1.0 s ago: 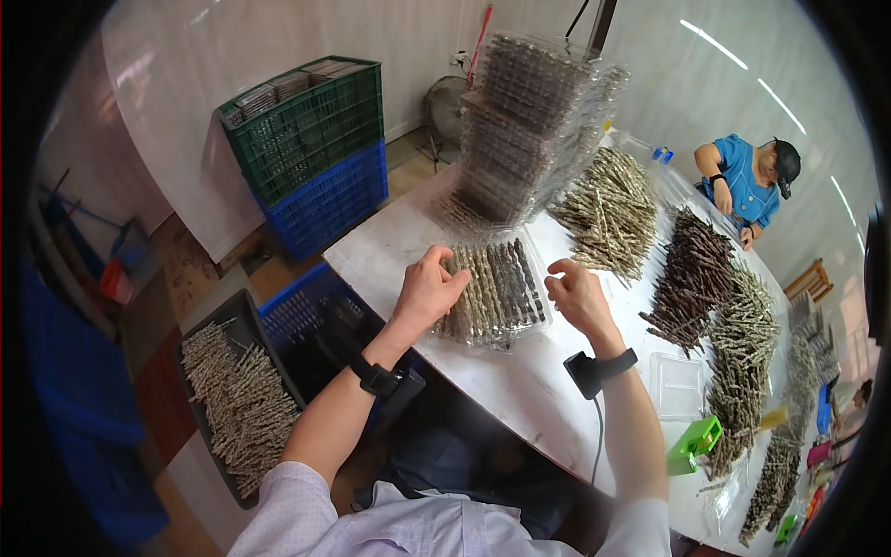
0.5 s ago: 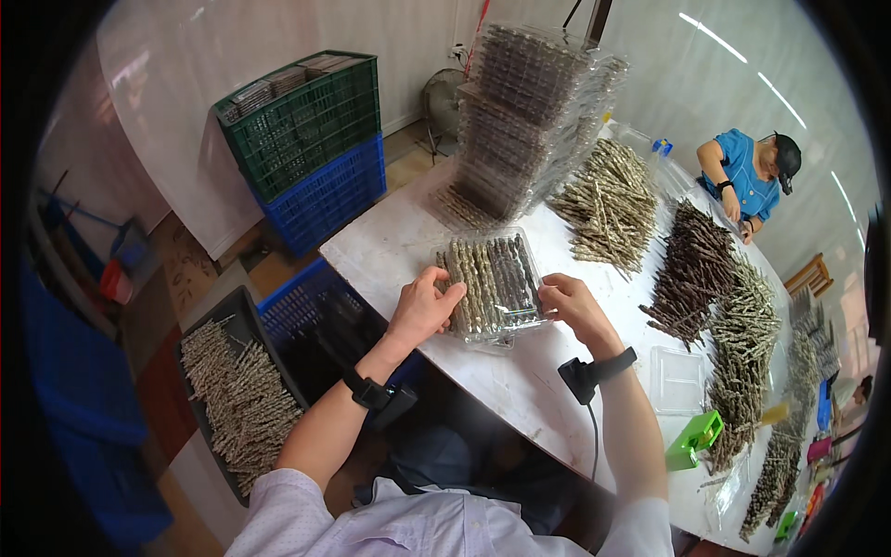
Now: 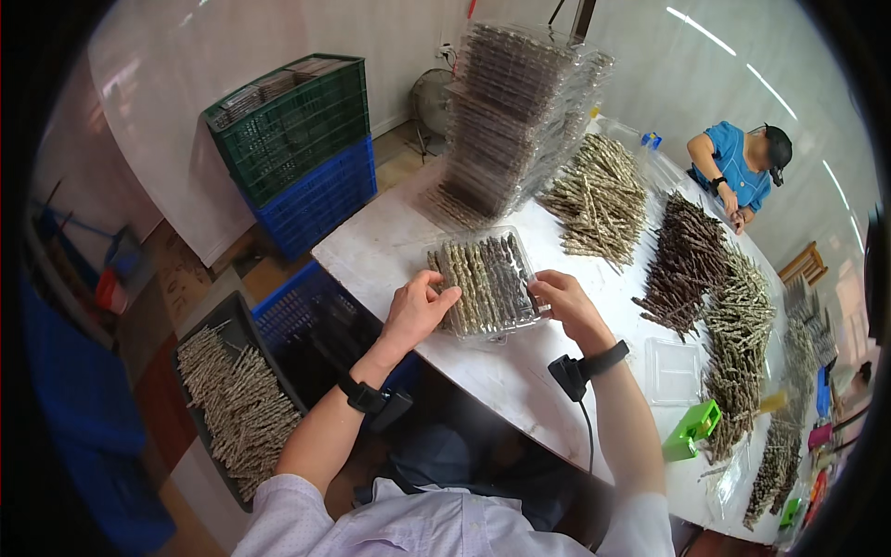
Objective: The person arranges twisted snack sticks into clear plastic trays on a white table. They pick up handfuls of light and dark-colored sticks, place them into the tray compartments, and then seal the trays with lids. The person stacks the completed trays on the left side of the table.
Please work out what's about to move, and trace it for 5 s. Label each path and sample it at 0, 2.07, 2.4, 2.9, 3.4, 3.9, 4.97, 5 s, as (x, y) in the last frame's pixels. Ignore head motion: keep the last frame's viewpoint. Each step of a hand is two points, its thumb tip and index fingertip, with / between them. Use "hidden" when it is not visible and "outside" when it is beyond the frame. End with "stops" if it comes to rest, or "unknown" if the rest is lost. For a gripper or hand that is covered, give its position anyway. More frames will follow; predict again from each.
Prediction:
clear tray of twisted snack sticks: (482, 284) (599, 493) (624, 506) (633, 505) (632, 504) (636, 507) (594, 524) (595, 522)
clear plastic lid: (483, 281) (596, 492) (621, 506) (630, 503) (630, 504) (634, 506) (590, 525) (591, 523)
left hand: (453, 290)/(438, 279) (601, 477)/(603, 476) (629, 486)/(632, 486) (638, 480)/(642, 484) (632, 487)/(636, 487) (635, 492)/(640, 491) (577, 523)/(591, 514) (578, 521)/(593, 512)
right hand: (531, 284)/(528, 284) (692, 441)/(686, 443) outside outside (616, 511)/(631, 499) (667, 530)/(665, 526) (674, 469)/(665, 469) (674, 458)/(664, 462)

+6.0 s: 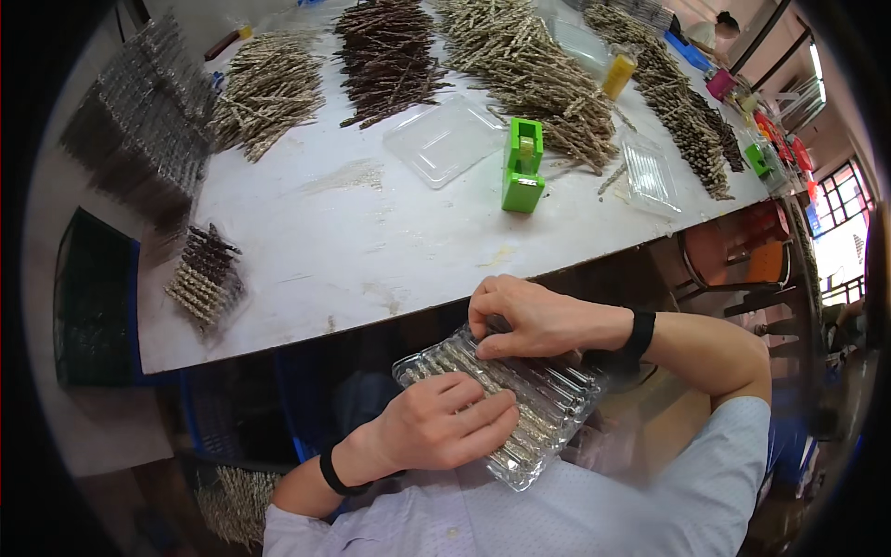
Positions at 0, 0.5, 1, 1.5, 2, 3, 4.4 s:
clear tray of twisted snack sticks: (501, 404) (418, 361) (69, 199) (102, 102) (126, 26) (120, 50) (120, 50)
clear plastic lid: (501, 404) (404, 369) (56, 202) (97, 103) (131, 20) hidden hidden
clear plastic lid: (444, 141) (444, 141) (444, 141) (444, 141) (444, 141) (444, 141) (397, 235)
left hand: (489, 425)/(506, 410) (399, 384)/(397, 364) unknown
right hand: (483, 354)/(488, 334) (479, 304)/(453, 244) (408, 203)/(399, 194) (136, 87)/(146, 95) outside (313, 226)/(325, 212) (411, 213)/(420, 185)

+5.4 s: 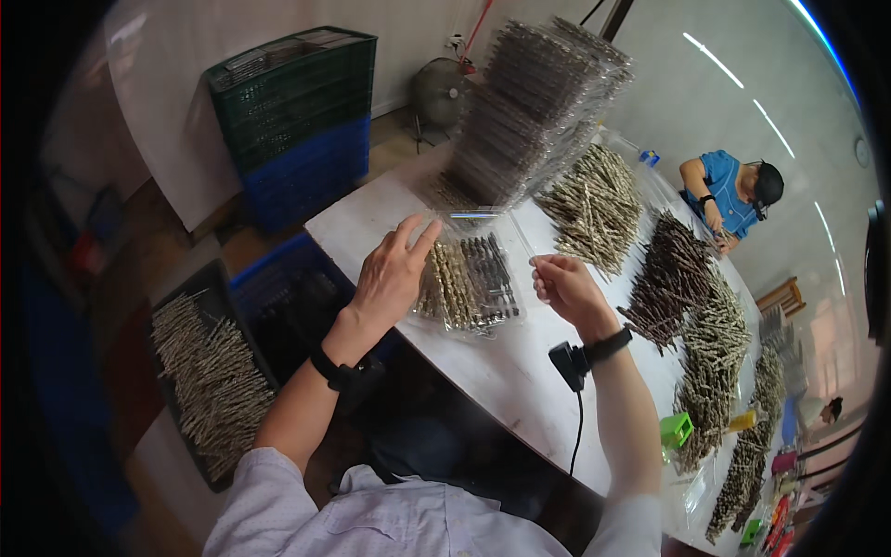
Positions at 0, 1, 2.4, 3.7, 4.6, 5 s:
clear tray of twisted snack sticks: (466, 281) (466, 281) (552, 374) (597, 507) (603, 512) (607, 513)
clear plastic lid: (473, 265) (474, 282) (548, 371) (596, 508) (602, 512) (605, 513)
left hand: (418, 262)/(433, 224) (429, 311)/(441, 284) (511, 374)/(522, 355) (593, 487)/(596, 488) (603, 491)/(606, 495) (602, 493)/(605, 495)
right hand: (537, 259)/(532, 266) (517, 273)/(520, 284) (579, 395)/(573, 396) outside (577, 517)/(583, 512) (592, 513)/(600, 502)

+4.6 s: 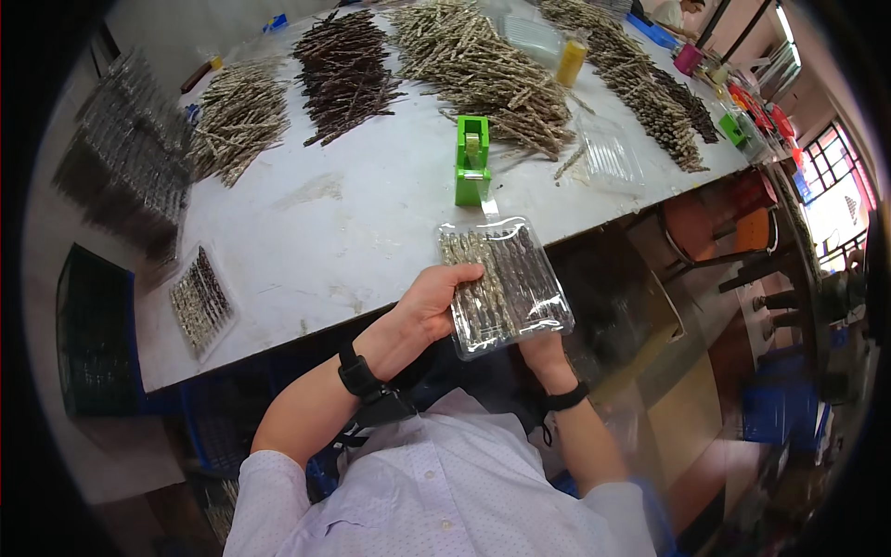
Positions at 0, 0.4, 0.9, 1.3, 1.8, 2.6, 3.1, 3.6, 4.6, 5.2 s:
clear tray of twisted snack sticks: (503, 284) (505, 284) (505, 280) (500, 277) (475, 337) (475, 327) (480, 322) (490, 321) (437, 371) (150, 245)
clear plastic lid: (504, 284) (506, 284) (506, 280) (500, 277) (475, 340) (475, 330) (481, 325) (489, 324) (434, 371) (142, 247)
strip of clear tape: hidden hidden hidden hidden (476, 206) (476, 221) (490, 242) (468, 269) hidden hidden
left hand: (480, 267)/(495, 263) (481, 270)/(494, 264) (485, 268)/(499, 258) (482, 268)/(492, 248) (462, 343)/(474, 314) (458, 338)/(470, 315) (465, 333)/(472, 312) (458, 350)/(466, 330) (442, 402)/(445, 389) (126, 271)/(92, 274)
right hand: (509, 305)/(511, 293) (509, 290)/(504, 272) (568, 267)/(560, 252) (518, 271)/(494, 250) (518, 320)/(492, 295) (481, 197)/(485, 206) (480, 205)/(488, 219) (469, 235)/(473, 244) (456, 351)/(447, 300) (441, 241)/(440, 234)

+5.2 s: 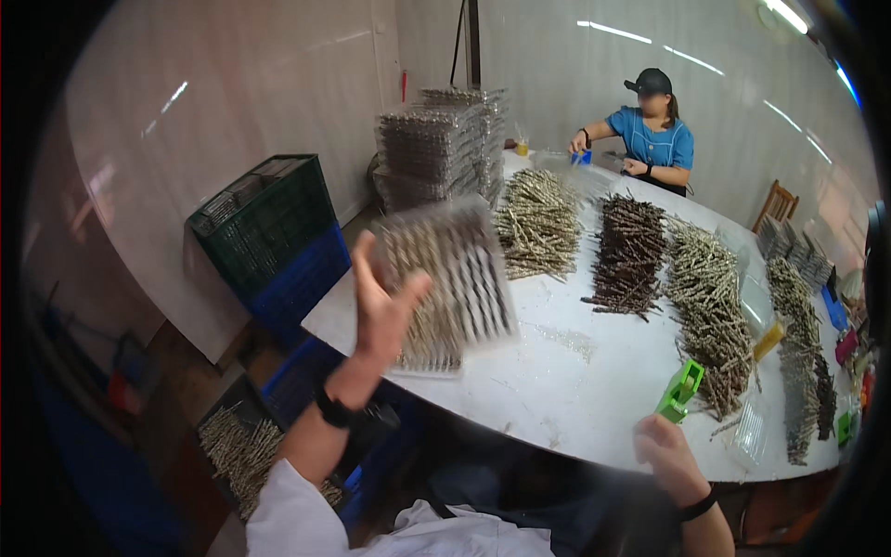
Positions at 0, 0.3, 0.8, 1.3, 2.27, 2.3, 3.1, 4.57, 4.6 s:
clear tray of twisted snack sticks: (445, 276) (389, 114) (416, 108) (424, 120) hidden hidden hidden hidden hidden
clear plastic lid: (445, 274) (389, 111) (417, 103) hidden hidden hidden hidden hidden hidden
clear tray of twisted snack sticks: (429, 348) (429, 348) (429, 348) (408, 337) (517, 379) stops
left hand: (422, 277)/(373, 235) (364, 106)/(350, 109) (392, 106)/(362, 107) (392, 390)/(393, 359) (391, 432)/(383, 422) (376, 429)/(370, 421) (397, 413)/(398, 417) (428, 469)/(430, 470) (428, 468)/(430, 469)
right hand: (636, 440)/(638, 435) (621, 432)/(622, 427) (617, 428)/(618, 425) (638, 447)/(643, 440) (577, 450)/(581, 451) (575, 450)/(580, 451) (576, 442)/(589, 464) (423, 492)/(420, 461) (423, 490)/(420, 460)

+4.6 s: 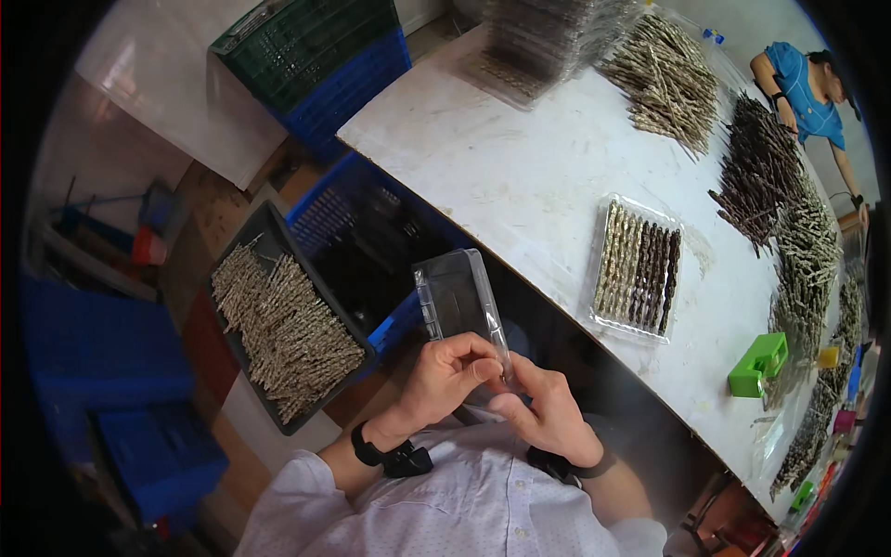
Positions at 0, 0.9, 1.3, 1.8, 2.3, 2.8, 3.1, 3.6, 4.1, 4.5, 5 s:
clear plastic lid: (461, 317) (412, 327) (380, 308) (385, 295) (347, 306) (516, 317) (596, 376) (580, 377) (637, 253) (628, 276) (621, 273)
nested clear plastic lids: (457, 320) (408, 328) (376, 310) (381, 297) (387, 253) hidden hidden hidden hidden hidden hidden
left hand: (499, 365)/(500, 364) (440, 328)/(439, 349) (422, 320)/(415, 324) (412, 309)/(416, 320) (333, 319)/(340, 336) (432, 319)/(438, 339) (522, 349)/(533, 322) (562, 314)/(573, 290) (606, 233)/(601, 211) (599, 270)/(597, 238) (586, 279)/(583, 250)
right hand: (487, 399)/(491, 352) (469, 363)/(481, 369) (432, 336)/(449, 347) (426, 331)/(439, 342) (420, 263)/(427, 281) (592, 359)/(581, 338) (633, 417)/(636, 383) (691, 342)/(716, 308) (654, 317)/(673, 294) (639, 348)/(660, 323) (635, 348)/(656, 322)

